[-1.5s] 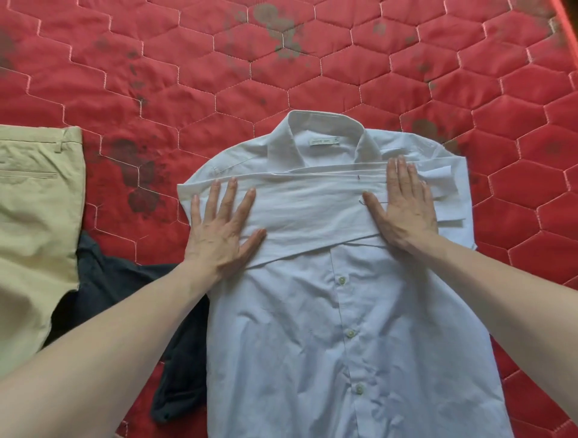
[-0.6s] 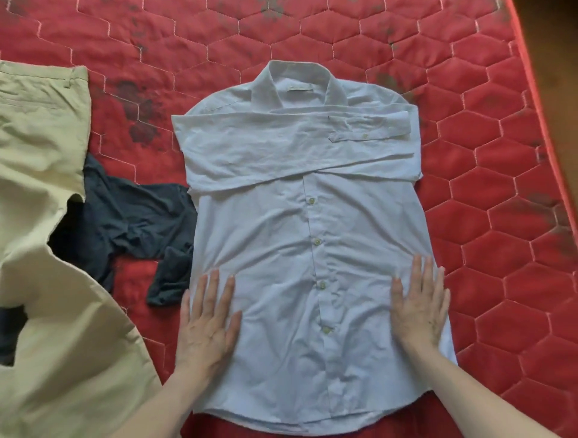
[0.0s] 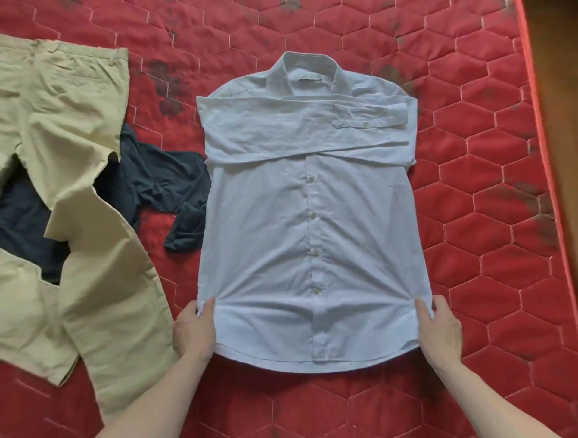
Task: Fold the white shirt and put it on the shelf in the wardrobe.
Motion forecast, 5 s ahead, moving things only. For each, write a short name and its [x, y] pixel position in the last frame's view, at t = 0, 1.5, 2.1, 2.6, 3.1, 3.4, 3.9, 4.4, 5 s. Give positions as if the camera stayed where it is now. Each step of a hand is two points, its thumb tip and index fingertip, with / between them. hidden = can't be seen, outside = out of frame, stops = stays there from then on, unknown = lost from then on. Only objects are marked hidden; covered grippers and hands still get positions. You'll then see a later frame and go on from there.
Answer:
white shirt: [312, 217] [308, 156] stops
left hand: [209, 299]/[205, 323] [197, 171]/[203, 169] [241, 135]/[226, 124] [258, 221]/[255, 191] [257, 238]/[258, 206] [292, 221]/[288, 194] [251, 230]/[250, 199] [253, 247]/[252, 206] [221, 234]/[245, 211]
right hand: [420, 300]/[423, 310] [401, 175]/[399, 166] [368, 132]/[379, 129] [363, 192]/[372, 171] [357, 214]/[362, 189] [299, 209]/[303, 184] [356, 209]/[362, 183] [382, 212]/[390, 186] [385, 245]/[397, 209]

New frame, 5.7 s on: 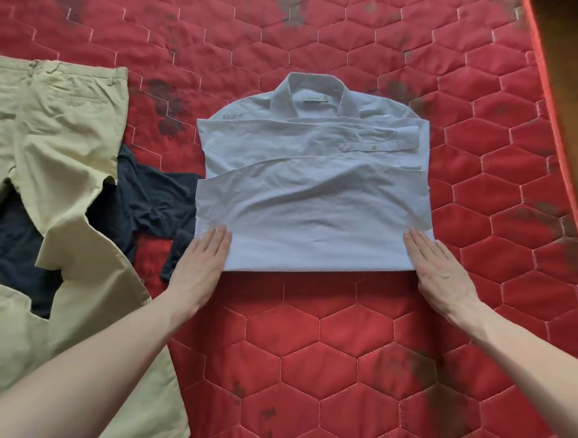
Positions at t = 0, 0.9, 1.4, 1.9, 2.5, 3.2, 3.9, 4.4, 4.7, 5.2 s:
white shirt: [314, 181] [331, 263] [330, 233] [326, 212] stops
left hand: [204, 260]/[227, 229] [183, 324]/[166, 317] [200, 222]/[201, 224] [204, 177]/[210, 181] [214, 158]/[215, 169] [263, 226]/[252, 197] [318, 211]/[308, 177] [326, 201]/[310, 165] [326, 201]/[310, 165] [292, 200]/[286, 170]
right hand: [440, 273]/[412, 236] [499, 348]/[486, 347] [465, 212]/[465, 212] [447, 159]/[442, 165] [435, 153]/[430, 160] [385, 211]/[394, 188] [330, 202]/[334, 172] [335, 187]/[350, 159] [334, 185]/[347, 158] [370, 192]/[377, 169]

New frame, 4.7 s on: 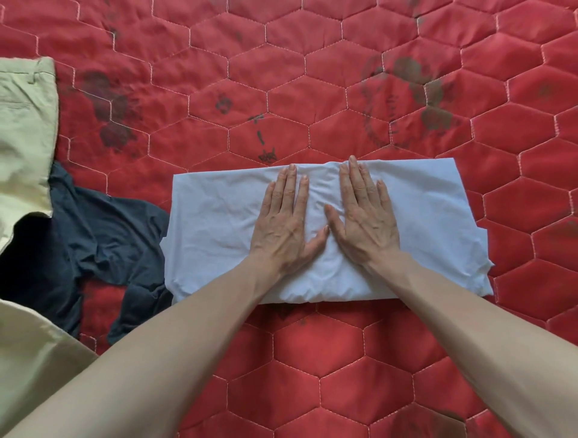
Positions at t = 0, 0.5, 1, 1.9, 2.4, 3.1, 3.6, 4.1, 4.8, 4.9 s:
white shirt: [322, 230] [326, 234] [339, 239] [333, 242] [330, 242] [290, 246] [251, 247] [252, 243] [257, 239] [253, 237]
left hand: [321, 223]/[299, 177] [277, 225]/[269, 186] [328, 258]/[324, 218] [401, 292]/[405, 248] [464, 247]/[433, 215] [352, 253]/[376, 244] [238, 245]/[256, 238] [193, 254]/[206, 247] [204, 253]/[182, 232] [203, 256]/[200, 212]
right hand: [330, 203]/[346, 166] [378, 210]/[386, 178] [431, 223]/[448, 195] [454, 258]/[474, 253] [455, 240]/[433, 237] [390, 214]/[383, 187] [276, 206]/[286, 173] [270, 233]/[285, 193] [278, 232]/[291, 194] [274, 238]/[290, 202]

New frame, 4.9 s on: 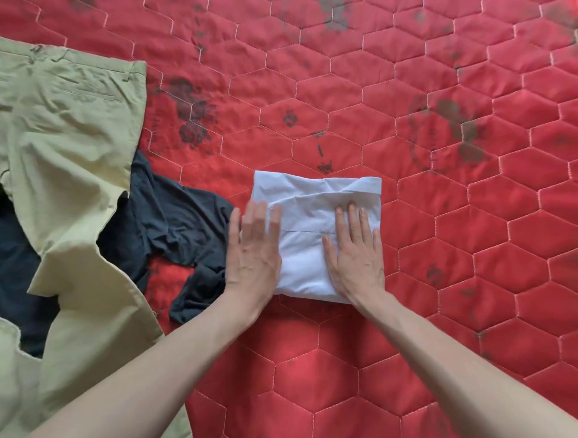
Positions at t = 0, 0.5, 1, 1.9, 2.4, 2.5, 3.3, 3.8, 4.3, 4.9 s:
white shirt: [312, 235] [313, 236] [312, 237] [317, 246] [332, 266] [342, 271] hidden hidden hidden hidden
left hand: [267, 246]/[271, 207] [288, 255]/[278, 218] [308, 239]/[295, 203] [282, 227]/[264, 232] [286, 240]/[287, 245] [287, 236]/[289, 244] unknown
right hand: [328, 238]/[344, 208] [333, 252]/[352, 220] [331, 205]/[356, 176] [351, 236]/[355, 233] [383, 251]/[383, 237] [411, 253]/[406, 233] unknown

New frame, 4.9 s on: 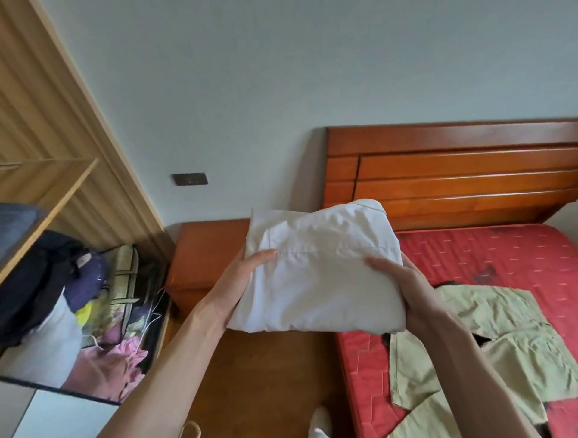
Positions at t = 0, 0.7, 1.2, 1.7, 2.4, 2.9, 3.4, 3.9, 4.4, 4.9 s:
white shirt: [321, 269] [251, 188] [186, 185] [100, 185] [16, 198] outside outside outside outside outside
left hand: [280, 251]/[281, 236] [216, 179]/[210, 176] [149, 186]/[135, 182] [53, 192]/[38, 196] outside outside outside outside outside outside
right hand: [367, 258]/[366, 240] [279, 164]/[276, 159] [209, 157]/[202, 157] [116, 155]/[112, 153] [26, 164]/[24, 164] outside outside outside outside outside

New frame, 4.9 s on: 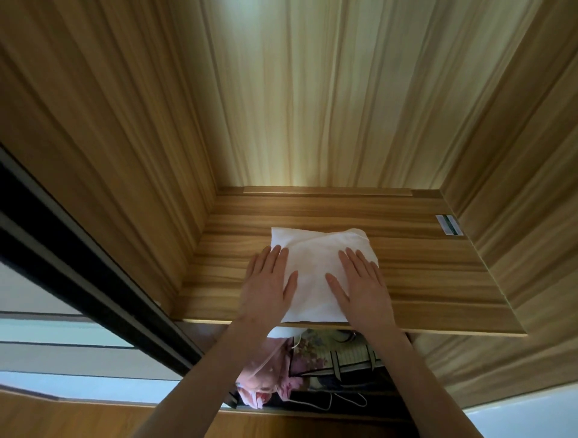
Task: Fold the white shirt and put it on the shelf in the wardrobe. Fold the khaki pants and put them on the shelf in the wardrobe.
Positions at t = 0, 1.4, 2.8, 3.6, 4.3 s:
right hand: [331, 274]/[343, 251] outside unknown

